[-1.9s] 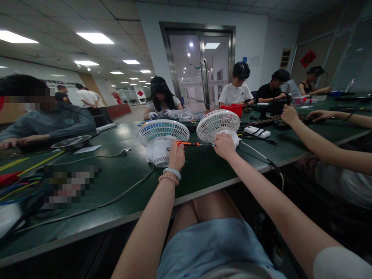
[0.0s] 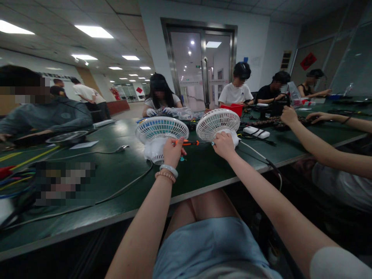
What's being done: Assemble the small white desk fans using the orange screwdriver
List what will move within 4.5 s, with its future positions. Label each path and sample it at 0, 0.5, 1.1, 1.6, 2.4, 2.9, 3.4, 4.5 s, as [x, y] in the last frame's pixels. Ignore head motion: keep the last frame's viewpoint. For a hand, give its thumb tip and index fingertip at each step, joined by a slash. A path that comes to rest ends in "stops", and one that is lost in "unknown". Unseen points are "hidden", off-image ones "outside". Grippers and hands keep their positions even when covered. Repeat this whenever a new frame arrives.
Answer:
orange screwdriver: [189, 143] [189, 141] [188, 143] [189, 145] [195, 152] [191, 151] hidden hidden
left hand: [184, 138]/[180, 143] [183, 138]/[181, 141] [183, 139]/[181, 144] [189, 144]/[186, 149] [199, 158]/[200, 155] [194, 156]/[194, 151] [198, 157]/[200, 151] [198, 152]/[195, 149]
right hand: [214, 144]/[215, 144] [214, 143]/[215, 144] [214, 143]/[215, 143] [210, 145]/[214, 142] [211, 143]/[214, 142] [211, 143]/[214, 142] [214, 143]/[215, 141] [231, 134]/[234, 140]

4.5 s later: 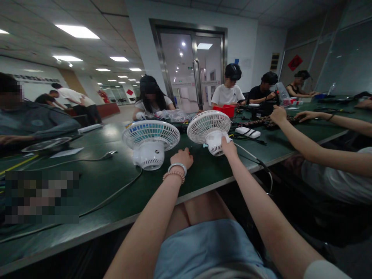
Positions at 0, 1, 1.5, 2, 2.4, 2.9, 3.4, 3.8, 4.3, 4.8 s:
left hand: [190, 155]/[188, 153] [207, 146]/[207, 145] [208, 145]/[208, 142] [214, 150]/[213, 142] [217, 152]/[215, 146] [216, 152]/[216, 151] [214, 152]/[216, 149] [211, 153]/[213, 149] stops

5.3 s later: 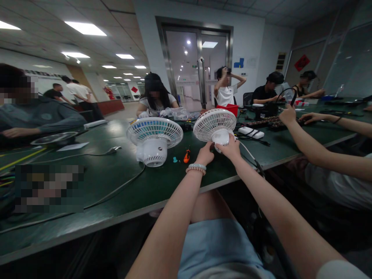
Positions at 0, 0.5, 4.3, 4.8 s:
right hand: [217, 145]/[230, 134] [217, 145]/[229, 133] [183, 152]/[182, 154] [183, 152]/[182, 154]

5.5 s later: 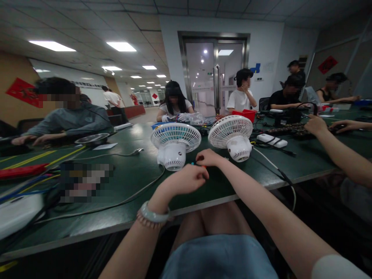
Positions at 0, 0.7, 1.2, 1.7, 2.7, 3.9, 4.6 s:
white desk fan with blue blades: [174, 144] [174, 144] [174, 144] [174, 144] [176, 144] [183, 143] [183, 143]
small teal knob: [192, 164] hidden hidden [194, 150] stops
left hand: [204, 183]/[206, 178] [194, 165]/[197, 164] [195, 166]/[200, 164] [193, 154]/[195, 151] [181, 151]/[159, 150] [188, 150]/[171, 150] [188, 150]/[170, 149]
right hand: [199, 163]/[197, 162] [202, 165]/[200, 165] [206, 163]/[203, 163] [197, 156]/[194, 153] [196, 154]/[196, 152] [193, 153]/[192, 150] [194, 153]/[193, 150]

